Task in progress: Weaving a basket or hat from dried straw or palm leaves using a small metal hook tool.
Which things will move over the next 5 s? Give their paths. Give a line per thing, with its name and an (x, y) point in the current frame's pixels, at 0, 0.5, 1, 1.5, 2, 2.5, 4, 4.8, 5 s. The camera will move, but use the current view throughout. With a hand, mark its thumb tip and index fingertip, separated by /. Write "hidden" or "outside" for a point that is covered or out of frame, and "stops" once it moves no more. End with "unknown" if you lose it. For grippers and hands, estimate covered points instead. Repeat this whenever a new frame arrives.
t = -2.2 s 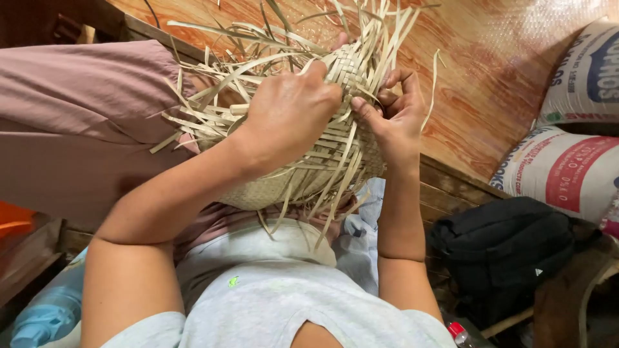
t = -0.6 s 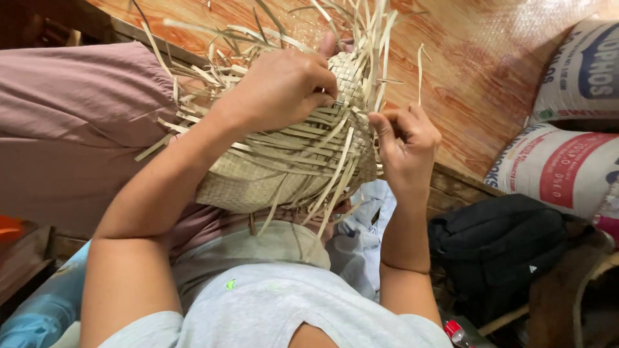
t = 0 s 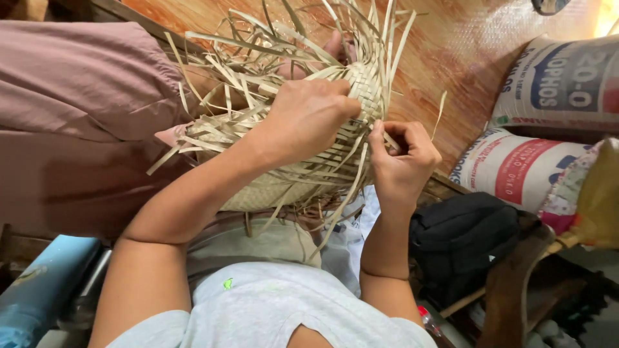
partly woven straw basket: (302, 145) (300, 145) (298, 146) (304, 151) (305, 156) (301, 140) (308, 148) (328, 159) (324, 158)
small metal hook tool: hidden hidden hidden (351, 103) (355, 102) (241, 18) hidden (366, 120) (366, 125)
left hand: (338, 109)/(345, 116) (323, 112)/(341, 119) (322, 113)/(332, 120) (334, 103)/(333, 105) (334, 97)/(326, 92) (221, 44)/(203, 31) (277, 31)/(292, 21) (328, 121)/(352, 110) (326, 119)/(347, 114)
right hand: (377, 122)/(379, 129) (372, 131)/(372, 138) (362, 117)/(364, 119) (357, 112)/(362, 107) (364, 121)/(427, 104) (354, 137)/(381, 100) (352, 115)/(355, 120) (376, 150)/(374, 134) (374, 143)/(372, 128)

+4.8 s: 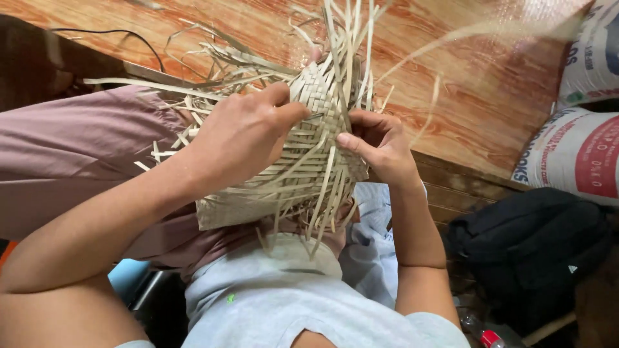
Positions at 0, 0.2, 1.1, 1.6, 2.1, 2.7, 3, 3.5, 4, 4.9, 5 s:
small metal hook tool: (313, 115) (315, 119) (318, 127) (324, 123) (328, 125) (331, 122) (328, 123) (337, 128) (339, 131) (336, 121) (336, 121)
left hand: (276, 124)/(298, 109) (274, 123)/(295, 114) (298, 127)/(305, 130) (301, 121)/(311, 126) (315, 127)/(312, 124) (303, 117)/(302, 114) (312, 120)/(309, 115) (316, 122)/(313, 118) (319, 124)/(312, 127) (317, 116)/(314, 115) (317, 115)/(314, 116)
right hand: (341, 141)/(337, 126) (339, 135)/(336, 121) (336, 138)/(335, 127) (343, 137)/(346, 130) (340, 138)/(345, 135) (403, 89)/(455, 58) (341, 125)/(342, 125) (360, 54)/(362, 50) outside (358, 126)/(355, 118) (362, 127)/(358, 122)

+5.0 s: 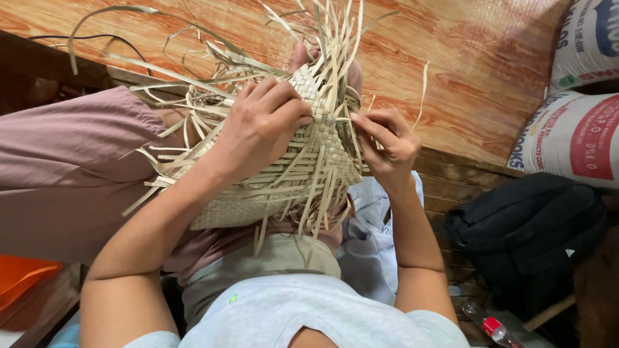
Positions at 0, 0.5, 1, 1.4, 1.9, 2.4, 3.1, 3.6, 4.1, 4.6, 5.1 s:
left hand: (310, 113)/(307, 114) (311, 113)/(306, 116) (300, 114)/(312, 119) (296, 113)/(313, 117) (292, 115)/(315, 120) (284, 114)/(318, 117) (279, 115)/(312, 115) (285, 120)/(312, 115) (273, 126)/(309, 116) (281, 118)/(306, 117) (284, 117)/(308, 119)
right hand: (355, 123)/(351, 119) (354, 130)/(347, 122) (357, 135)/(357, 128) (361, 133)/(357, 131) (363, 136)/(361, 136) (362, 136)/(362, 134) (360, 130)/(360, 128) (357, 135)/(354, 131) (350, 128)/(347, 126) stops

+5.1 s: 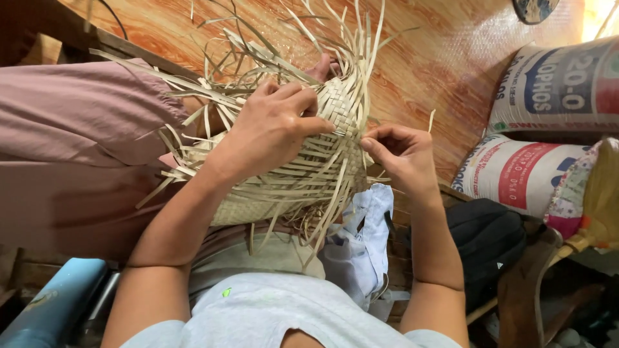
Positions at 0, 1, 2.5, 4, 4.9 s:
small metal hook tool: (341, 133) (341, 119) outside hidden (334, 119)
left hand: (307, 119)/(330, 126) (323, 125)/(320, 120) outside (294, 104)/(295, 111) (315, 119)/(332, 114)
right hand: (364, 145)/(364, 139) (367, 144)/(386, 151) (355, 139)/(357, 135) (344, 121)/(346, 125) (507, 145)/(461, 122)

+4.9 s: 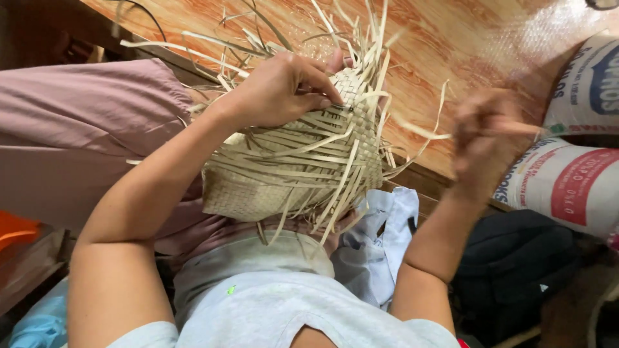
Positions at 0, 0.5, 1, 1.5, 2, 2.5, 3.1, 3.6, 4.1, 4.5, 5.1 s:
partly woven straw basket: (298, 150) (302, 154) (300, 149) (301, 147) (300, 146) (304, 148) (311, 145) (310, 147) (312, 142) (319, 141) (310, 144)
small metal hook tool: (339, 106) (356, 111) hidden hidden hidden (353, 107) hidden hidden (354, 105) stops
left hand: (320, 107)/(337, 101) (328, 102)/(341, 106) (338, 97)/(338, 108) (342, 104)/(341, 109) (328, 103)/(335, 109) (333, 103)/(345, 105) (317, 94)/(318, 102) (323, 90)/(322, 101) (339, 99)/(351, 100) (343, 100)/(351, 96) (337, 100)/(347, 102)
right hand: (524, 126)/(474, 106) (379, 87)/(406, 104) (352, 85)/(375, 102) (373, 85)/(387, 109) (383, 93)/(390, 108) (380, 98)/(383, 108) (367, 111)/(379, 103) (368, 115)/(396, 88) (372, 119)/(398, 93) (413, 109)/(391, 111) (376, 108)/(383, 114)

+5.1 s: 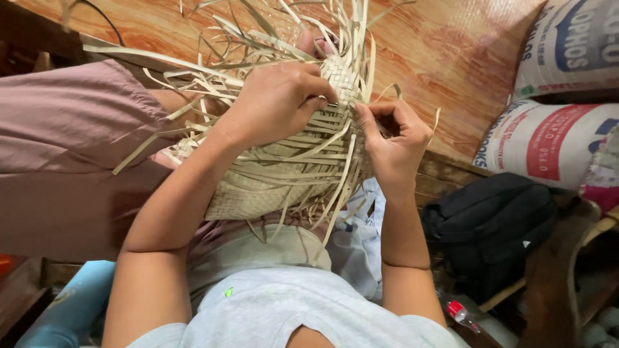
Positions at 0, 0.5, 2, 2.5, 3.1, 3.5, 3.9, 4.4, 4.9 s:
partly woven straw basket: (293, 150) (288, 149) (291, 156) (293, 155) (284, 147) (279, 148) (282, 151) (289, 157) (280, 151)
small metal hook tool: (337, 104) (332, 107) (334, 86) (311, 86) (318, 92) (324, 97) (329, 102) (336, 106) (293, 73)
left hand: (316, 102)/(327, 103) (311, 99)/(328, 105) (312, 84)/(314, 85) (288, 91)/(279, 87) (134, 75)/(106, 76) (211, 52)/(214, 54) (319, 99)/(321, 76) (326, 110)/(341, 98) (288, 89)/(272, 88)
right hand: (358, 108)/(366, 114) (352, 115)/(358, 120) (343, 99)/(348, 84) (406, 99)/(417, 88) (337, 115)/(359, 64) (330, 101)/(333, 91) (325, 110)/(331, 83) (326, 113)/(327, 98) (327, 113)/(350, 104)

